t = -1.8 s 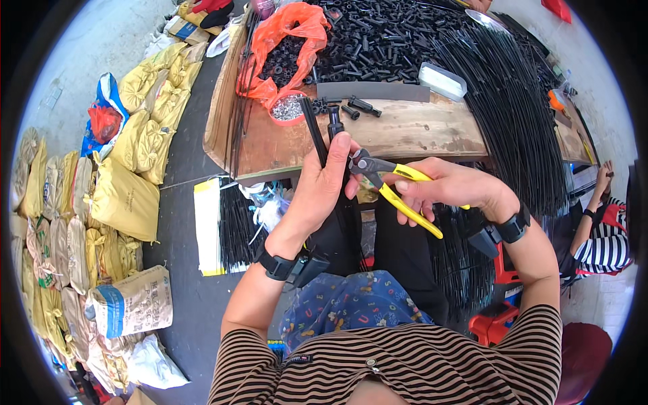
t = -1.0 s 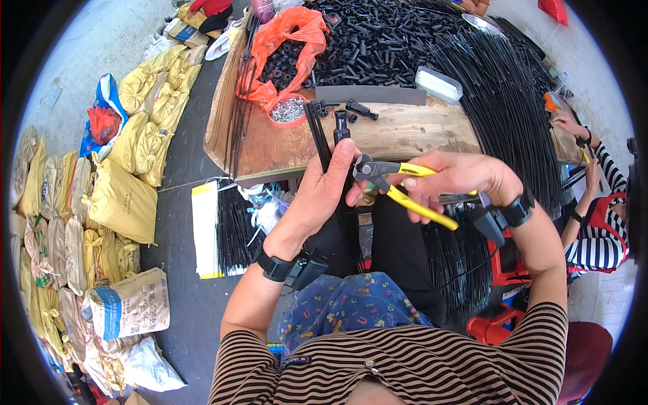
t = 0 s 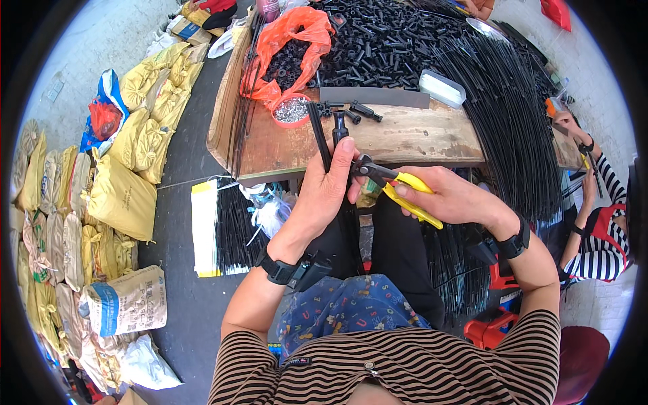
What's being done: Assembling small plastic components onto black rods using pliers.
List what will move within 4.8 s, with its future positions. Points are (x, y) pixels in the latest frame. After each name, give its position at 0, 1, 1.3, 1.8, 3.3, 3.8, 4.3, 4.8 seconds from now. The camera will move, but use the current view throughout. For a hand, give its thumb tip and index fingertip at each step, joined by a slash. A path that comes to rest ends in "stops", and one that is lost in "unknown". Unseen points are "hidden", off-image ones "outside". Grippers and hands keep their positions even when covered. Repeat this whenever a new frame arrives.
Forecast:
yellow-handled pliers: (391, 182) (404, 130) (369, 124) (369, 111) (392, 122) (397, 124) stops
bundle of black umbrella rods: (344, 202) (323, 194) (331, 193) (338, 190) (357, 191) stops
left hand: (345, 139)/(358, 165) (315, 134)/(335, 156) (319, 130)/(338, 153) (331, 124)/(351, 139) (354, 125)/(377, 138) (360, 126)/(380, 140) (355, 124)/(379, 141) (361, 126)/(378, 140)
right hand: (395, 189)/(395, 195) (397, 160)/(401, 155) (373, 139)/(373, 123) (373, 132)/(373, 111) (370, 149)/(369, 125) (374, 151)/(370, 127) (372, 151)/(371, 126) (376, 146)/(373, 127)

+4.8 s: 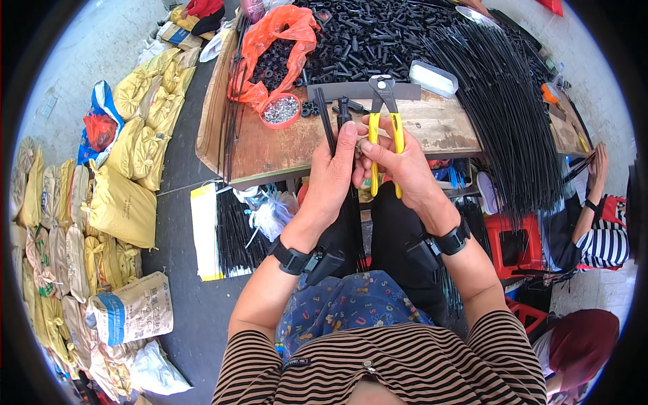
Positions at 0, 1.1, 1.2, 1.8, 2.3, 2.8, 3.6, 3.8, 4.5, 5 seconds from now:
yellow-handled pliers: (385, 118) (385, 124) (378, 129) (384, 180) (390, 167) (388, 171) (430, 121) stops
bundle of black umbrella rods: (350, 192) (349, 193) (347, 196) (339, 195) (340, 200) (335, 200) (227, 226) (245, 235) (231, 218) (454, 181)
left hand: (347, 123)/(367, 136) (345, 124)/(368, 138) (341, 123)/(369, 139) (331, 122)/(354, 149) (334, 125)/(353, 152) (324, 125)/(350, 153) (220, 194)/(244, 199) (149, 211)/(169, 219) (104, 203)/(118, 219) (333, 211)/(360, 214)
right hand: (365, 143)/(362, 123) (359, 147)/(368, 121) (359, 149)/(367, 122) (384, 181)/(390, 203) (385, 174)/(396, 183) (381, 178)/(398, 191) (386, 235)/(386, 216) (358, 289)/(350, 246) (355, 297)/(342, 236) (546, 198)/(531, 178)

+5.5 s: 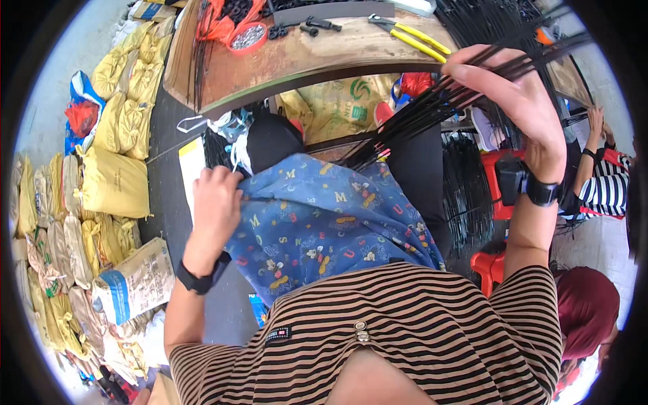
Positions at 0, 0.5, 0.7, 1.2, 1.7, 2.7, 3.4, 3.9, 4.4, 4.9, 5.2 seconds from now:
bundle of black umbrella rods: (456, 96) (411, 23) (441, 5) (409, 10) (335, 94) (332, 69) (380, 76) (373, 74) (372, 76) (367, 75) (356, 77)
left hand: (241, 188)/(244, 176) (381, 219)/(374, 218) (365, 212)/(362, 210) (359, 206)/(358, 203) (293, 30)/(300, 43) (328, 5)/outside (318, 37)/(315, 32) (314, 49)/(313, 42) (267, 30)/(266, 28) (290, 40)/(283, 34) (289, 41)/(286, 32)
right hand: (460, 72)/(452, 74) (381, 24)/(382, 27) (410, 19)/(412, 25) (379, 31)/(378, 27) (324, 117)/(327, 119) outside/(329, 4) outside/(393, 8) outside/(384, 4) outside/(382, 4) outside/(374, 4) outside/(353, 4)

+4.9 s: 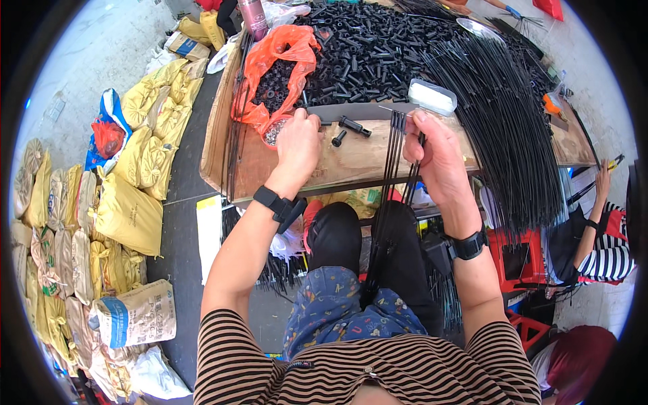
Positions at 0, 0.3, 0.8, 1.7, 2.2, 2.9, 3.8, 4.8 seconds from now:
bundle of black umbrella rods: (391, 202) (381, 204) (361, 212) (358, 210) (354, 211) (353, 212) (347, 210) (344, 207)
round black plastic hub cap: (315, 130) (319, 130) (341, 110) (343, 120) (340, 121) (338, 122) (332, 113) (328, 114)
left hand: (320, 135)/(314, 128) (319, 136)/(317, 127) (339, 116)/(337, 96) (337, 129)/(336, 109) (331, 131)/(334, 112) (322, 126)/(333, 106) (337, 125)/(341, 108) (343, 122)/(345, 102)
right hand: (419, 114)/(405, 124) (400, 111)/(386, 124) (370, 117)/(356, 127) (346, 154)/(348, 158) (339, 154)/(338, 153) (344, 164)/(341, 166) (342, 152)/(345, 162) (339, 151)/(348, 154)

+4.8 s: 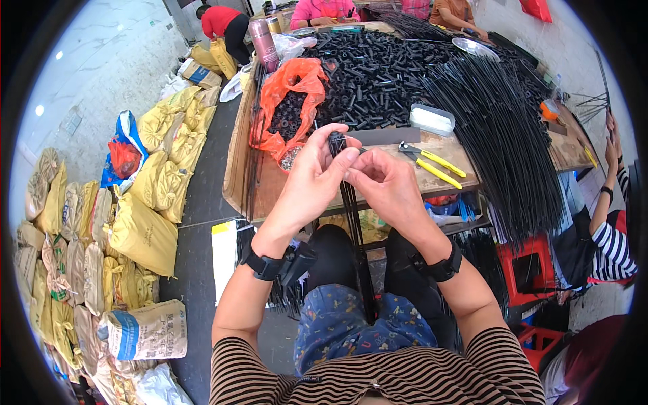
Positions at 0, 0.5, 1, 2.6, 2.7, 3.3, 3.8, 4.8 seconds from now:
yellow-handled pliers: (428, 161) (428, 161) (432, 170) (396, 161) (396, 161) (399, 158) (400, 153) (401, 179)
bundle of black umbrella rods: (353, 223) (354, 223) (369, 225) (359, 223) stops
round black plastic hub cap: (336, 141) (336, 140) (357, 140) (359, 145) (359, 145) (359, 145) (361, 146) hidden
left hand: (349, 147)/(350, 129) (350, 149)/(344, 135) (378, 146)/(369, 135) (348, 126)/(370, 131) (348, 126)/(371, 131) (351, 129)/(369, 130) (351, 129)/(369, 129) (344, 131)/(370, 138)
right hand: (347, 173)/(355, 176) (363, 150)/(369, 136) (398, 136)/(398, 149) (400, 170)/(389, 137) (401, 170)/(389, 136) (407, 169)/(394, 131) (412, 159)/(392, 126) (398, 212)/(394, 186)

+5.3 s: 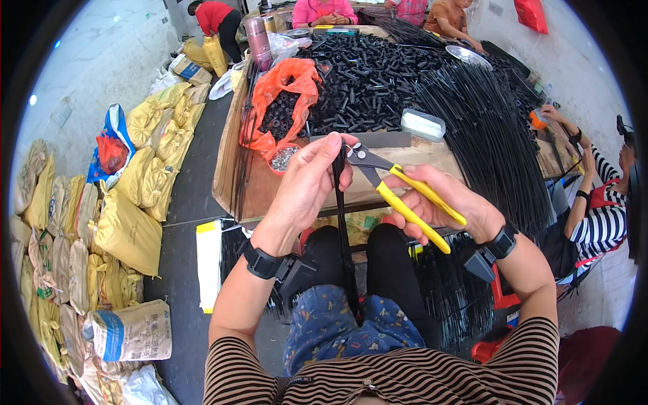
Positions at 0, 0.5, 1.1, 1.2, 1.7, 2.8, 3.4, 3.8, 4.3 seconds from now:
yellow-handled pliers: (393, 182) (385, 164) (379, 176) (378, 164) (383, 183) (382, 176) (394, 176) (391, 180) (393, 174)
left hand: (333, 134)/(357, 143) (326, 133)/(349, 140) (323, 132)/(345, 139) (322, 132)/(343, 138) (331, 133)/(352, 141) (325, 131)/(353, 140) (341, 138)/(364, 144) stops
right hand: (401, 182)/(383, 195) (407, 185)/(400, 140) (393, 211)/(384, 168) (402, 188)/(397, 145) (397, 215)/(386, 199) (412, 177)/(387, 189) (413, 172)/(389, 189) (404, 184)/(386, 193) (406, 181)/(389, 181)

